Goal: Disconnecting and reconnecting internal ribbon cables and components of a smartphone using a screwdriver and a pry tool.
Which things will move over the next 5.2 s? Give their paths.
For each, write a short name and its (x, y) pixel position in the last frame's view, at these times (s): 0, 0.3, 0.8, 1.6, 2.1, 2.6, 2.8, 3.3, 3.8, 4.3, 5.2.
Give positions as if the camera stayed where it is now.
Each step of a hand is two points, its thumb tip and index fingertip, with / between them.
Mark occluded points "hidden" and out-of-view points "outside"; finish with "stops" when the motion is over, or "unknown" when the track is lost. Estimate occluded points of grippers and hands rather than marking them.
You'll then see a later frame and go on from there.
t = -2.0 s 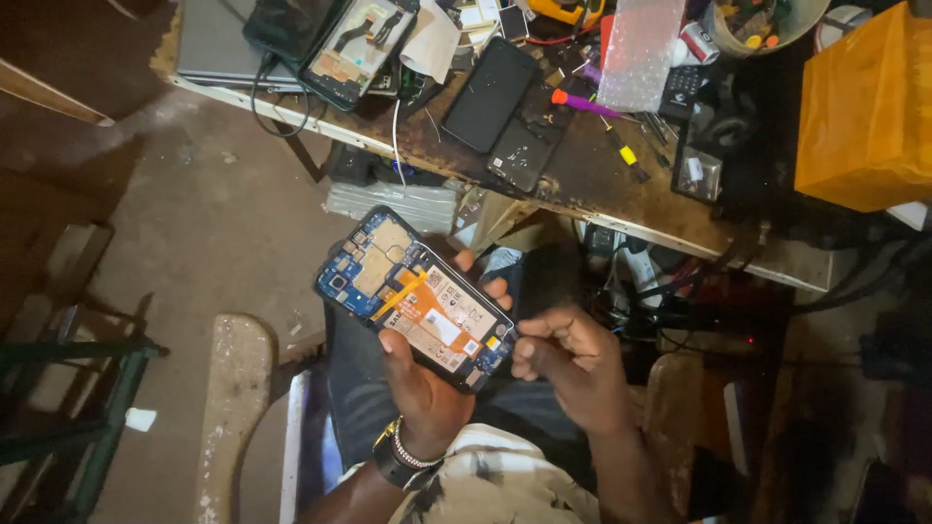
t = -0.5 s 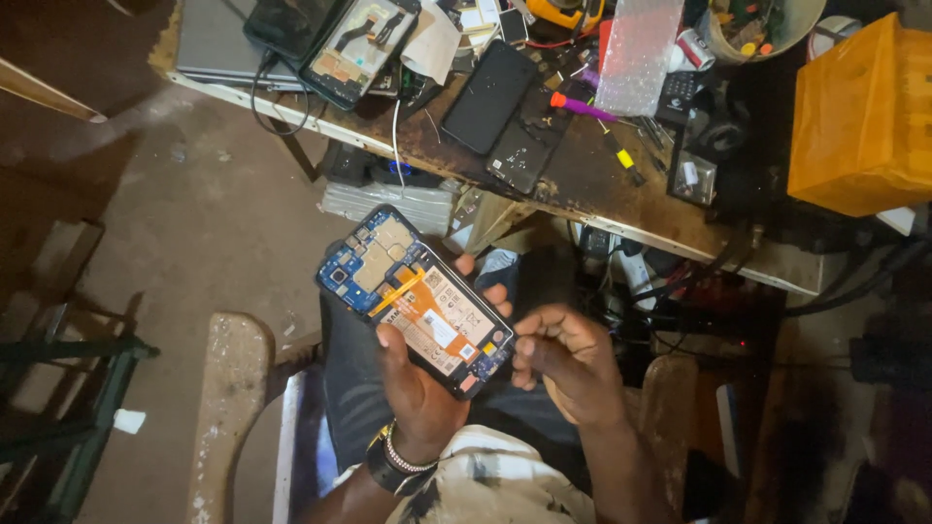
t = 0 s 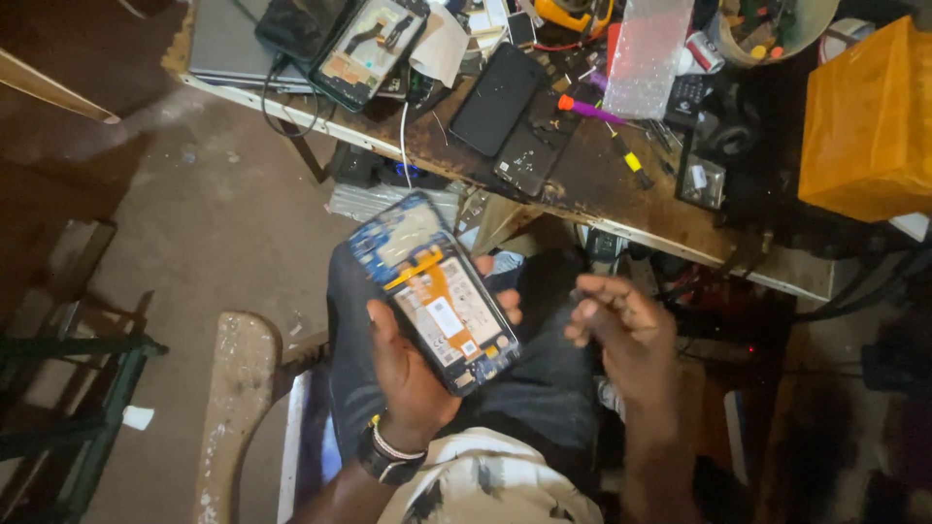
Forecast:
opened smartphone with exposed battery and orange ribbon cable: (434, 294) (460, 294) (447, 271) (514, 366) (521, 367) (520, 370) (519, 369) (479, 383) (476, 381) (474, 379) (467, 428)
purple screwdriver with orange cap: (600, 114) (600, 114) (600, 114) (600, 114) (600, 114) (600, 114) (600, 114) (600, 114) (600, 114) (599, 113) (536, 347)
left hand: (372, 310)/(466, 256) (390, 282)/(480, 250) (398, 280)/(455, 226) (450, 347)/(519, 329) (458, 348)/(539, 337) (461, 357)/(531, 339) (460, 359)/(526, 346) (431, 325)/(535, 358) (437, 317)/(497, 288) (429, 301)/(489, 292) (446, 344)/(516, 352)
right hand: (584, 306)/(581, 284) (594, 187)/(593, 177) (533, 331)/(522, 310) (610, 309)/(580, 290) (615, 316)/(587, 296) (606, 329)/(590, 303) (602, 327)/(590, 301) (547, 301)/(526, 290) (656, 167)/(654, 172) (621, 124)/(611, 127) (559, 336)/(607, 283)

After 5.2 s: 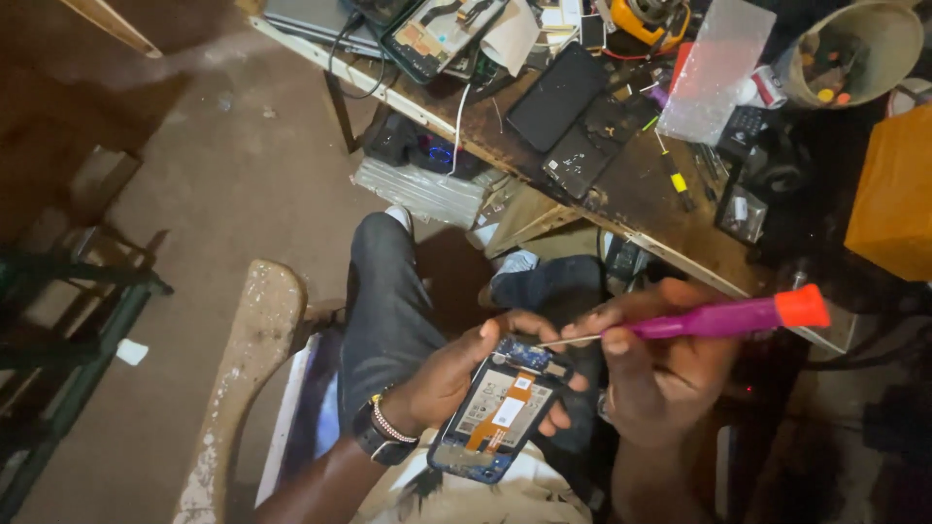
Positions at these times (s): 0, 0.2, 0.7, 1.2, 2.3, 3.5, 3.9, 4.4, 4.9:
purple screwdriver with orange cap: (684, 325) (671, 324) (709, 339) (642, 267) (646, 262) (609, 246) (628, 246) (685, 258) (622, 250)
left hand: (492, 325)/(555, 346) (494, 330)/(566, 358) (499, 342)/(563, 367) (508, 327)/(581, 366) (517, 317)/(594, 359) (512, 319)/(560, 357) (519, 320)/(576, 362) (522, 313)/(590, 358) (524, 321)/(570, 380)
right hand: (617, 334)/(673, 291) (618, 334)/(680, 291) (637, 357)/(694, 309) (616, 289)/(612, 263) (596, 291)/(606, 262) (586, 257)/(575, 247) (603, 259)/(592, 244) (623, 279)/(622, 260) (593, 265)/(579, 252)

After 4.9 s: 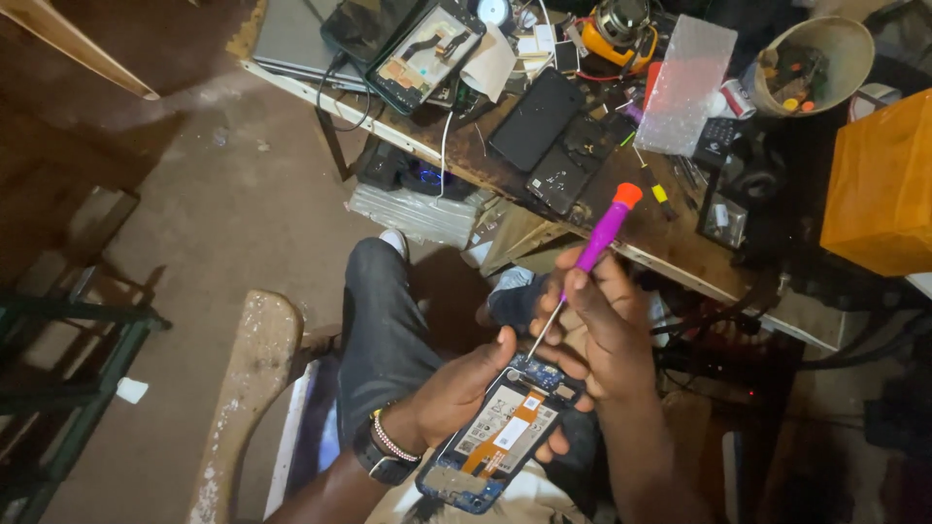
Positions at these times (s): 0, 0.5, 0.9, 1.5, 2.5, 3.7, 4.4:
opened smartphone with exposed battery and orange ribbon cable: (501, 432) (501, 431) (506, 421) (513, 424) (516, 423) (509, 416) (510, 411)
purple screwdriver with orange cap: (587, 262) (565, 261) (664, 274) (730, 355) (726, 424) (710, 415) (717, 404)
left hand: (510, 334)/(559, 389) (514, 336)/(558, 402) (518, 325)/(586, 365) (518, 335)/(581, 366) (512, 320)/(583, 348) stops
right hand: (572, 277)/(560, 264) (554, 271)/(544, 265) (633, 289)/(632, 264) (672, 366)/(680, 334) (648, 414)/(689, 397) (639, 400)/(671, 378) (657, 397)/(677, 369)

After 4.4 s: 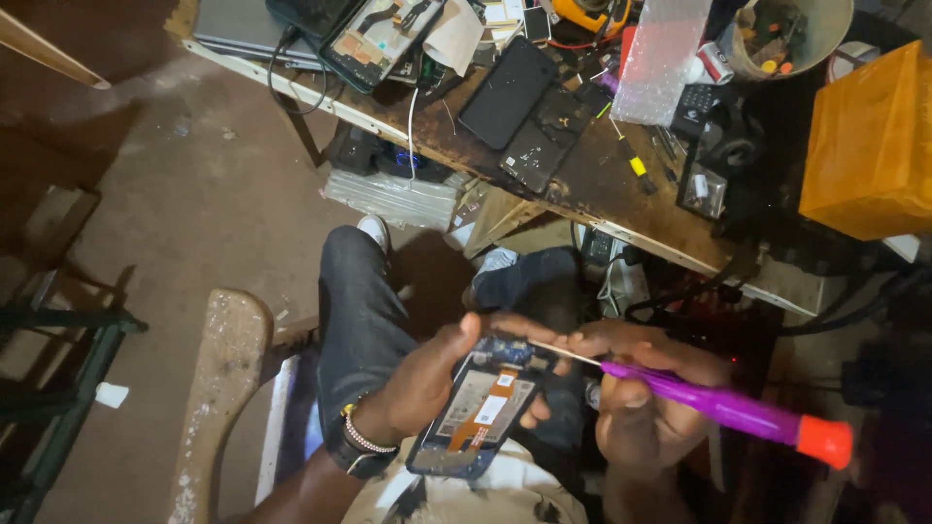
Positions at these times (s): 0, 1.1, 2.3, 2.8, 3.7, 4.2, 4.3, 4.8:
opened smartphone with exposed battery and orange ribbon cable: (481, 406) (436, 372) (411, 396) (396, 403) (396, 383) (366, 371) (349, 378) (366, 351)
purple screwdriver with orange cap: (687, 394) (610, 194) (589, 161) stops
left hand: (474, 316)/(558, 341) (392, 288)/(470, 283) (356, 288)/(459, 300) (350, 302)/(429, 298) (355, 295)/(445, 277) (307, 288)/(381, 270) (290, 306)/(358, 286) (298, 278)/(374, 267)
right hand: (628, 386)/(649, 355) (598, 200)/(602, 202) (493, 387)/(487, 368) (479, 398)/(493, 361) (485, 360)/(488, 342) (546, 321)/(541, 318) (575, 305)/(571, 303) (534, 210)/(533, 197)

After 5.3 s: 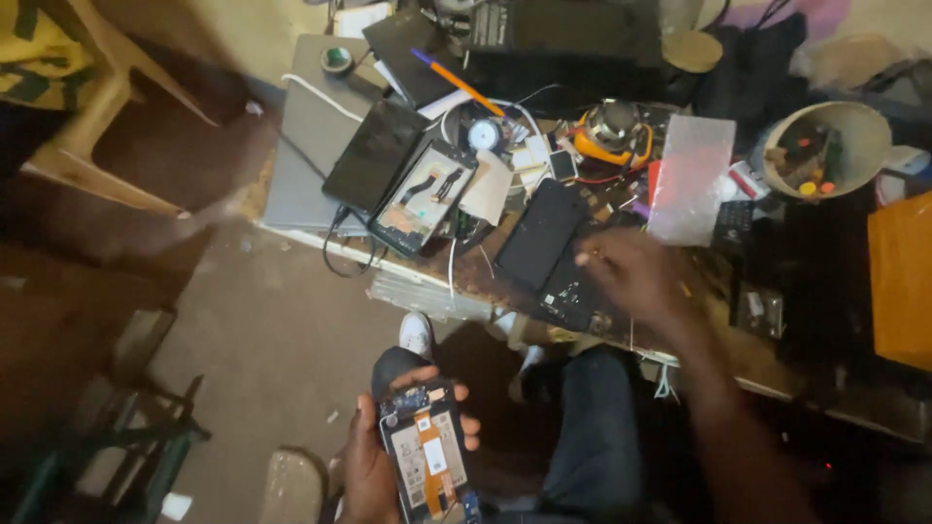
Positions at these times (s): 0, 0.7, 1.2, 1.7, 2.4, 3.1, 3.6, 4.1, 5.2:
opened smartphone with exposed battery and orange ribbon cable: (430, 454) (465, 479) (523, 483) (550, 478) (534, 481) (543, 501) (545, 515) (547, 523) outside
translucent bubble wrap sheet: (690, 180) (690, 180) (690, 180) (690, 180) (755, 134) (660, 196) stops
left hand: (364, 397)/(431, 374) (400, 410)/(473, 391) (464, 418)/(523, 398) (496, 403)/(555, 394) (475, 401)/(542, 393) (484, 408)/(558, 401) (489, 414)/(559, 409) (494, 422)/(566, 420) (496, 461)/(589, 483)
right hand: (589, 259)/(581, 249) (689, 296)/(682, 303) (767, 397)/(760, 403) (691, 262)/(689, 239) (720, 200)/(711, 179) (712, 246)/(702, 225) (693, 265)/(699, 245) (747, 274)/(745, 277) outside/(568, 501)

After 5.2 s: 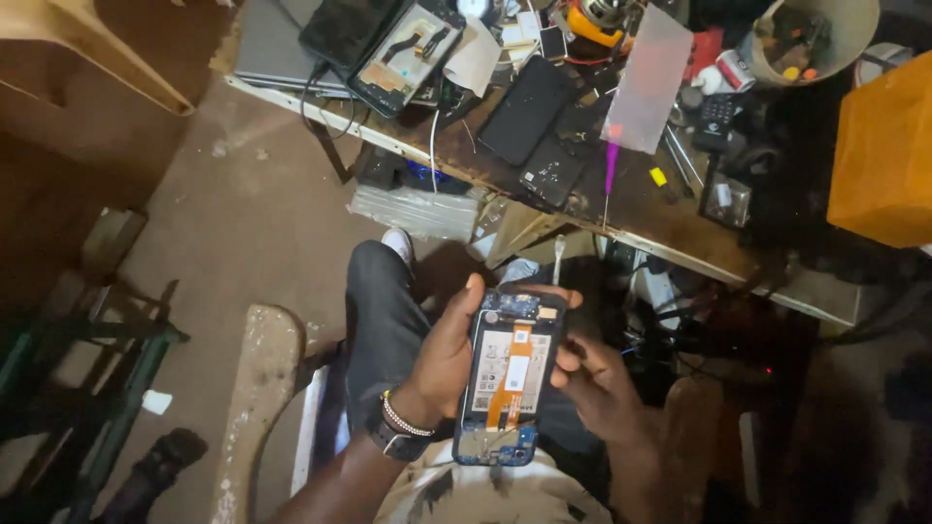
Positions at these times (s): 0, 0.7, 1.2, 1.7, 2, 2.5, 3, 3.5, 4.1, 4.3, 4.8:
opened smartphone with exposed battery and orange ribbon cable: (510, 378) (517, 405) (514, 413) (516, 410) (521, 412) (519, 403) (517, 403) (517, 405) (518, 396) (502, 381) (486, 368)
long metal pry tool: (556, 284) (726, 361) (692, 324) (693, 324) (708, 343) (714, 349) (714, 345) (605, 244) (637, 226) (629, 221) hidden
left hand: (473, 279)/(559, 299) (502, 295)/(587, 325) (513, 303)/(588, 374) (518, 305)/(589, 374) (543, 392)/(542, 314) (529, 326)/(587, 391) (525, 321)/(581, 405) (536, 325)/(583, 364) (528, 308)/(592, 343) (496, 292)/(570, 316) (468, 279)/(535, 295)
right hand: (562, 368)/(537, 342) (630, 356)/(603, 338) (603, 332)/(573, 319) (606, 336)/(575, 320) (617, 351)/(583, 332) (616, 355)/(580, 335) (613, 352)/(576, 336) (577, 281)/(556, 289) (611, 250)/(583, 259) (610, 245)/(602, 253) (688, 136)/(689, 142)

